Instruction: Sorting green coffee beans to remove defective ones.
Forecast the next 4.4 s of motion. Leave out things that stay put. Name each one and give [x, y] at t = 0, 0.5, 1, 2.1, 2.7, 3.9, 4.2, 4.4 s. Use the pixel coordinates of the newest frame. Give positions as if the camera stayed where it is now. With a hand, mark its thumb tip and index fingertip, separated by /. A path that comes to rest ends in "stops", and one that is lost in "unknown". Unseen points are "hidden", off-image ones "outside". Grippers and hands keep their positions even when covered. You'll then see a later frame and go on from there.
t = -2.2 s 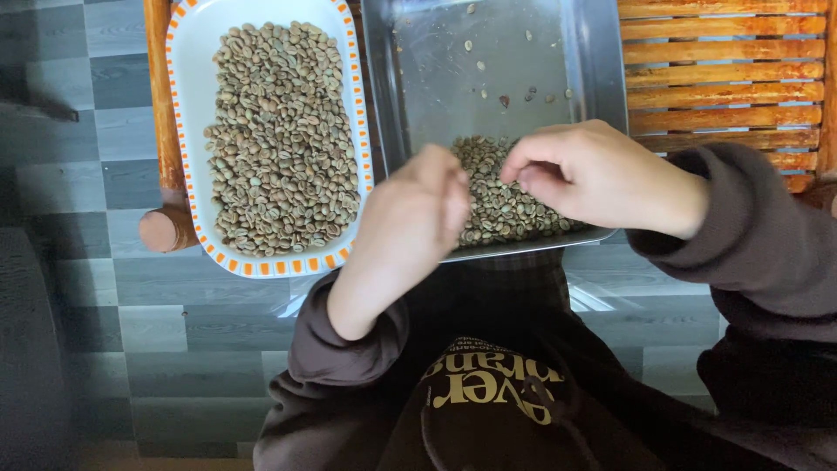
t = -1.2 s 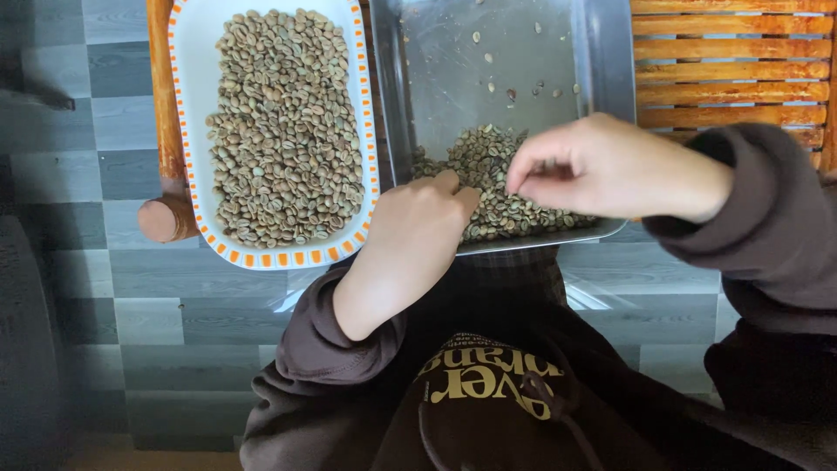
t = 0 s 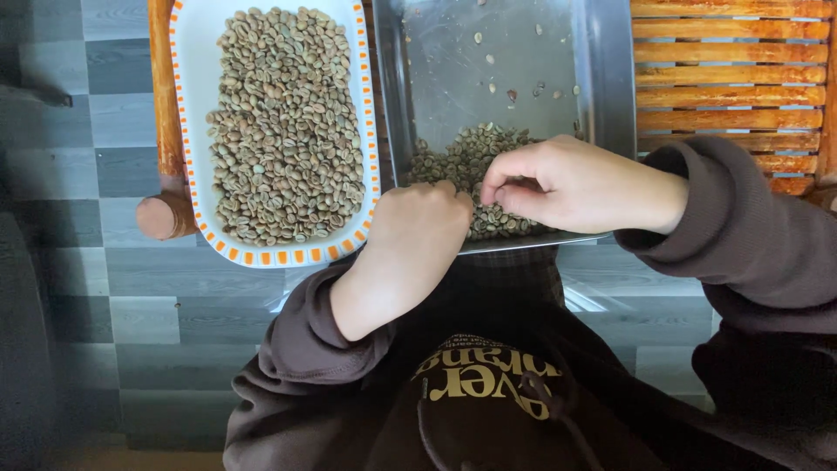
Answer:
small pile of green coffee beans: [481, 181] [481, 181] [481, 181] [481, 181] [481, 181] [481, 181] [481, 181] [523, 195]
left hand: [440, 208]/[448, 218] [360, 173]/[390, 200] [382, 179]/[405, 180] [298, 154]/[312, 146] [369, 179]/[366, 164] [402, 183]/[416, 160] [450, 178]/[454, 163] [480, 192]/[520, 151]
right hand: [510, 197]/[502, 212] [454, 226]/[450, 225] [445, 218]/[442, 219] [489, 188]/[478, 187] [470, 172]/[487, 177] [466, 207]/[457, 208] [521, 147]/[524, 168] [556, 148]/[534, 170]

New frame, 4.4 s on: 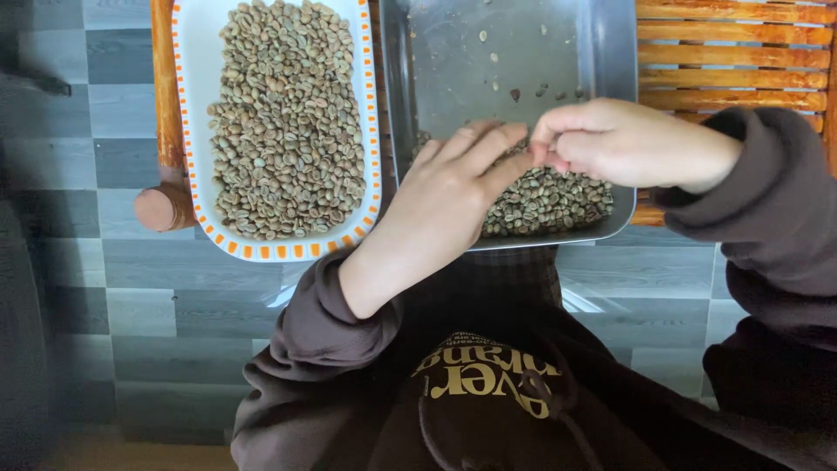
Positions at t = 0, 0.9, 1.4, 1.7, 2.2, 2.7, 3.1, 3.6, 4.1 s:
small pile of green coffee beans: [530, 194] [501, 185] [492, 203] [530, 174] stops
left hand: [487, 190]/[528, 149] [472, 271]/[485, 250] [460, 272]/[475, 248] [429, 208]/[439, 198] [495, 206]/[497, 198] [415, 168]/[449, 136] [370, 183]/[374, 169] [407, 182]/[423, 156] [482, 192]/[483, 186]
right hand: [563, 148]/[540, 169] [448, 71]/[434, 71] [496, 161]/[452, 169] [592, 174]/[536, 183] [553, 181]/[537, 174] [516, 188]/[499, 185] [605, 173]/[590, 154] [540, 201]/[534, 176] [558, 195]/[557, 190]

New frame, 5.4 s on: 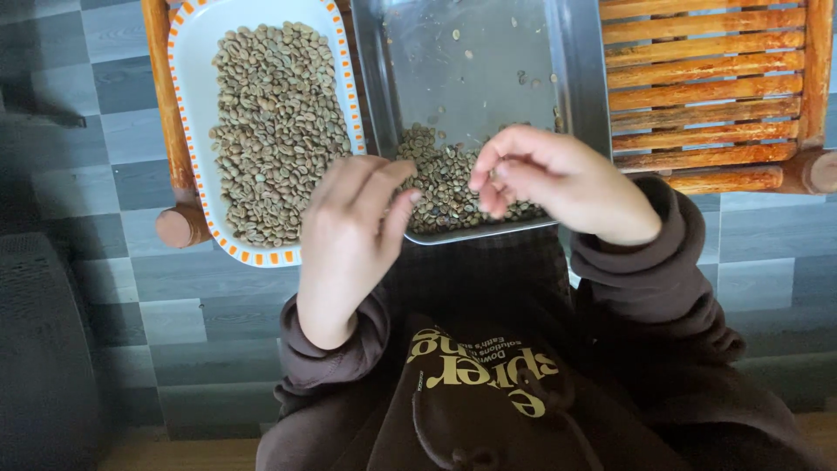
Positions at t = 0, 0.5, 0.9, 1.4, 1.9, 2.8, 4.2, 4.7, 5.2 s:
small pile of green coffee beans: [458, 186] [458, 186] [458, 186] [452, 196] [467, 161] stops
left hand: [415, 190]/[408, 164] [291, 172]/[284, 162] [246, 221]/[244, 215] [288, 205]/[289, 197] [475, 205]/[473, 186] [415, 183]/[449, 173] [448, 219]/[446, 209] [435, 209]/[435, 206] [417, 214]/[418, 199]
right hand: [499, 171]/[478, 175] [468, 98]/[404, 75] [441, 95]/[423, 92] [549, 189]/[503, 205] [545, 190]/[532, 177] [519, 183]/[513, 186] [494, 214]/[497, 206] [481, 221]/[475, 205] [459, 217]/[463, 208]

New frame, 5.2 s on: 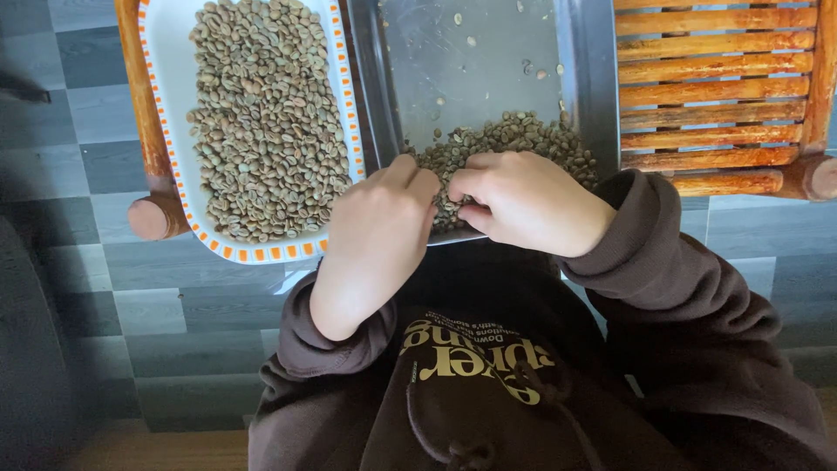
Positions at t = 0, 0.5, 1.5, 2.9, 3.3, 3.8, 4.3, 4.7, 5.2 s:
left hand: [424, 209]/[426, 194] [421, 172]/[422, 172] [399, 159]/[422, 150] [438, 182]/[445, 179] [418, 163]/[421, 166] [436, 177]/[440, 172] [432, 146]/[427, 150] [483, 175]/[435, 191] [462, 193]/[457, 182]
right hand: [466, 212]/[470, 204] [484, 182]/[482, 183] [487, 203]/[486, 196] [505, 177]/[497, 173] [508, 172]/[507, 175] [540, 143]/[541, 149] [495, 174]/[501, 181] [525, 174]/[520, 173] [540, 189]/[533, 185]

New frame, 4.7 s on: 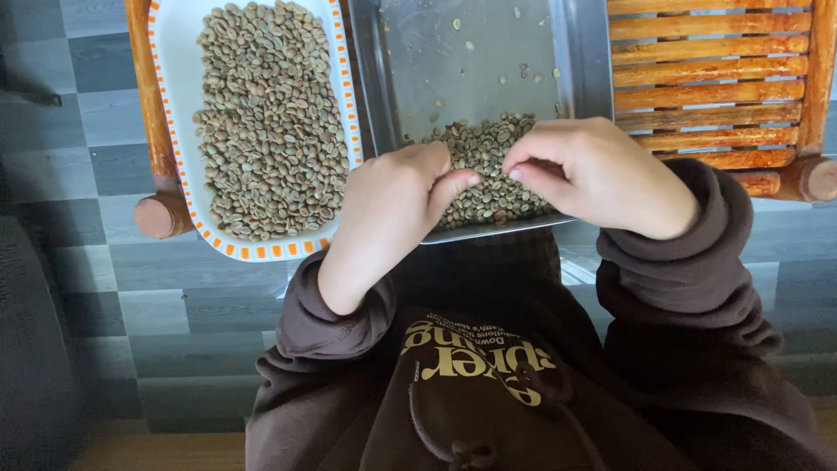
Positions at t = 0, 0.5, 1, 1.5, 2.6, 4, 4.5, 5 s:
small pile of green coffee beans: [490, 173] [490, 173] [490, 173] [490, 173] [490, 173] [451, 176] [459, 163] [459, 163]
left hand: [476, 172]/[430, 188] [458, 192]/[452, 182] [468, 174]/[454, 176] [441, 169]/[463, 161] [476, 165]/[484, 146] [212, 194]/[244, 160] [435, 201]/[444, 182] [454, 208]/[456, 193]
right hand: [519, 172]/[514, 171] [533, 187]/[527, 183] [526, 189]/[526, 191] [512, 204]/[517, 198] [505, 177]/[504, 184] [506, 163]/[488, 145] [521, 169]/[505, 149] [478, 212]/[485, 190]

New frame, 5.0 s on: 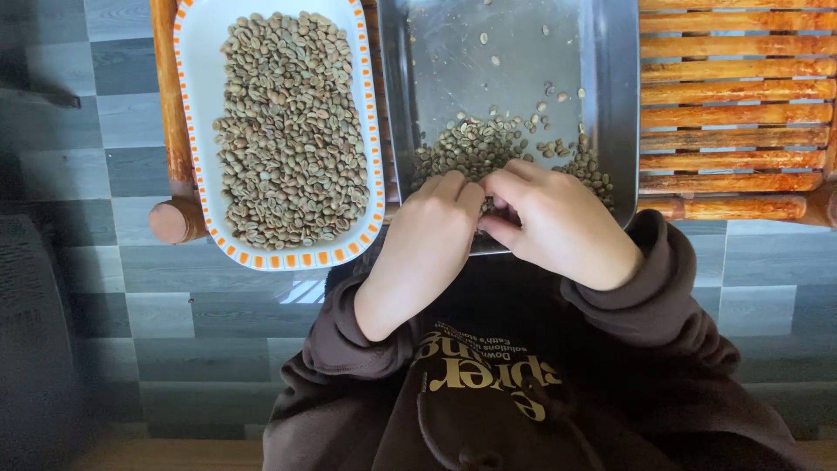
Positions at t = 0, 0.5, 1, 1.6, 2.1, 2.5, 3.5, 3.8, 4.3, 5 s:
few green coffee beans: hidden hidden hidden hidden hidden hidden hidden hidden [519, 191] [529, 178]
left hand: [469, 218]/[471, 204] [443, 180]/[448, 175] [462, 193]/[470, 191] [451, 173]/[467, 168] [457, 174]/[473, 171] [445, 177]/[466, 163] [429, 171]/[463, 163] [443, 178]/[473, 169] [505, 182]/[524, 156] [489, 196]/[492, 179]
right hand: [491, 223]/[500, 202] [518, 187]/[504, 188] [505, 193]/[493, 185] [503, 190]/[494, 191] [517, 180]/[503, 177] [495, 189]/[485, 189] [480, 193]/[474, 196] [511, 180]/[500, 180] [534, 168]/[494, 159] [534, 198]/[504, 157]

